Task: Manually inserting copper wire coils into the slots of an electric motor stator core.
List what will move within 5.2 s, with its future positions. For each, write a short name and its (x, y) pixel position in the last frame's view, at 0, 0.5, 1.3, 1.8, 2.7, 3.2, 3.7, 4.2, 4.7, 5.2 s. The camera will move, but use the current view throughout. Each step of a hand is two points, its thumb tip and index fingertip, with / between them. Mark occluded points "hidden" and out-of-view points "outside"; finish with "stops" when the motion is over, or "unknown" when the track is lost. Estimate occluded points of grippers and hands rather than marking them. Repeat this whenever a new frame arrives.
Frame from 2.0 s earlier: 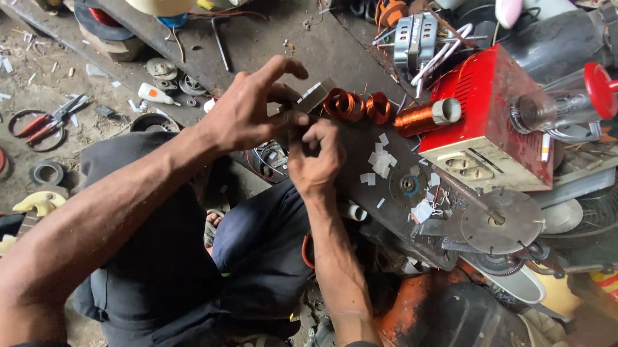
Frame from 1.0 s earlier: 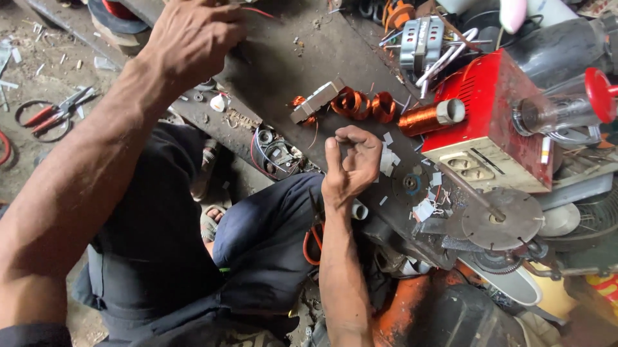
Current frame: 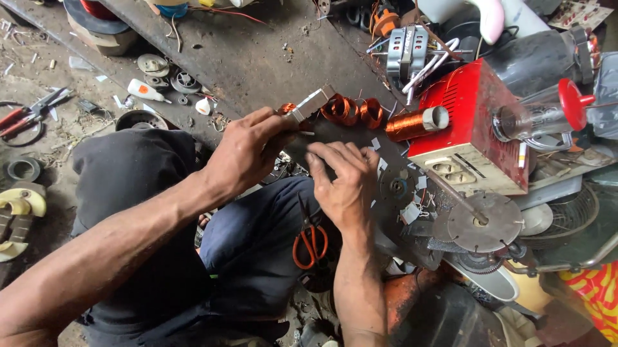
right hand: (310, 151)/(306, 145) (308, 147)/(306, 146) (318, 140)/(313, 140) (311, 148)/(308, 150) (311, 151)/(309, 151) (318, 143)/(315, 142) (315, 148)/(312, 146) (311, 145)/(310, 145) (313, 146)/(313, 139) (307, 140)/(305, 139)

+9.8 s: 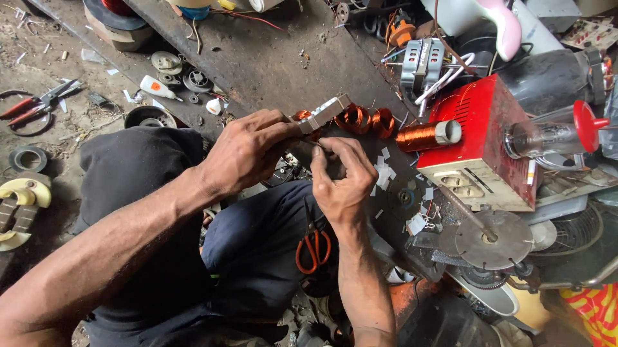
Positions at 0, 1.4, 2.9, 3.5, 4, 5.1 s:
laminated metal stator core: (325, 114) (325, 114) (325, 114) (325, 114) (325, 112) (318, 97)
metal hex key: (308, 141) hidden (305, 120) (308, 59) (313, 66) (313, 66)
copper wire coil: (348, 118) (348, 118) (348, 118) (348, 118) (349, 113) (344, 140)
left hand: (294, 137)/(304, 135) (307, 127)/(295, 128) (283, 104)/(285, 100) (270, 50)/(273, 50) (295, 66)/(293, 54) (314, 114)/(326, 70)
right hand: (317, 145)/(319, 143) (322, 136)/(318, 136) (315, 138)/(324, 134) (368, 132)/(376, 124) (361, 110)/(355, 104) (342, 144)/(348, 119)

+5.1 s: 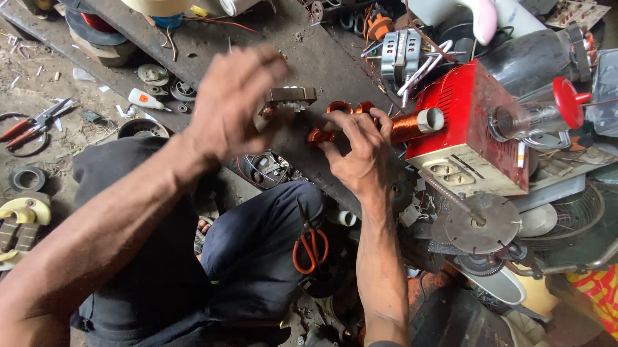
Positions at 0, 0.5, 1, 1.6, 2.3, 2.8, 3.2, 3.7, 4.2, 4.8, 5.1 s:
copper wire coil: (321, 137) (319, 143) (316, 139) (318, 137) (325, 137) (318, 138) (325, 143) (323, 158) (318, 153) hidden hidden
left hand: (290, 114)/(295, 69) (315, 159)/(323, 141) (314, 152)/(314, 143) (312, 149)/(311, 153) (316, 140)/(314, 151) (310, 144)/(311, 148) (314, 149)/(314, 158) (314, 161)/(310, 172) (309, 161)/(305, 162) (306, 166)/(304, 145) (302, 163)/(305, 151)
right hand: (325, 142)/(326, 117) (345, 148)/(351, 88) (330, 155)/(327, 117) (325, 138)/(326, 136) (337, 144)/(339, 136) (330, 139)/(331, 138) (337, 146)/(336, 147) (344, 147)/(340, 152) (372, 107)/(382, 94) (310, 170)/(312, 167) (306, 166)/(305, 167)

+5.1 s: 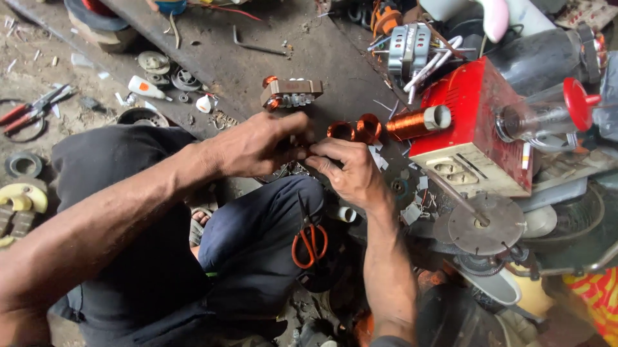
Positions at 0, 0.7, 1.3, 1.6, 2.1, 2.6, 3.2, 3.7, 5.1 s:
copper wire coil: hidden (301, 159) (305, 160) (303, 164) (300, 163) (297, 162) (297, 160) (298, 161) (323, 175)
left hand: (305, 156)/(308, 144) (291, 149)/(296, 164) (293, 150)/(296, 164) (295, 155)/(295, 171) (299, 141)/(291, 169) (300, 149)/(288, 163) (271, 174)/(274, 178) (274, 162)/(275, 157) (327, 185)/(330, 179)
right hand: (308, 159)/(308, 160) (303, 171)/(301, 169) (295, 176)/(305, 168) (293, 181)/(307, 179) (294, 176)/(313, 176) (304, 165)/(308, 169) (303, 167)/(309, 171) (302, 167)/(311, 170) (323, 183)/(328, 185)

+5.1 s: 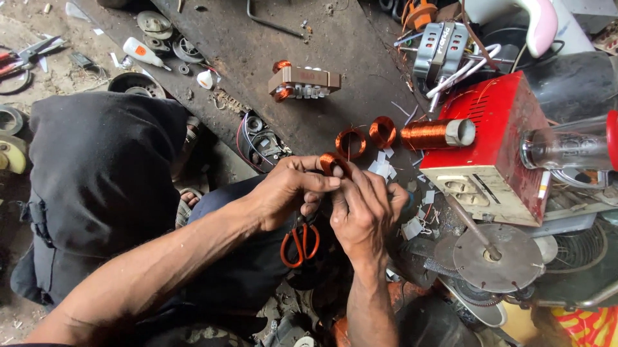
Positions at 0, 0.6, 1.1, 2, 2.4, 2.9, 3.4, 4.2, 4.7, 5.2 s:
laminated metal stator core: (306, 81) (306, 81) (306, 81) (311, 95) (313, 100) (307, 106) (301, 109) stops
copper wire coil: (334, 167) (320, 166) (283, 145) (307, 124) (300, 118) (305, 123) (301, 125) hidden hidden hidden
left hand: (338, 179)/(341, 173) (302, 144)/(307, 166) (266, 121)/(273, 154) (350, 90)/(315, 98) (341, 81)/(328, 84) (260, 82)/(312, 103) (268, 91)/(290, 101) (273, 96)/(291, 92) (260, 109)/(288, 103) (267, 91)/(290, 101)
right hand: (332, 175)/(337, 178) (319, 174)/(328, 176) (279, 154)/(288, 156) (296, 136)/(305, 136) (298, 127)/(307, 130) (295, 132)/(304, 131) (292, 134)/(308, 121) stops

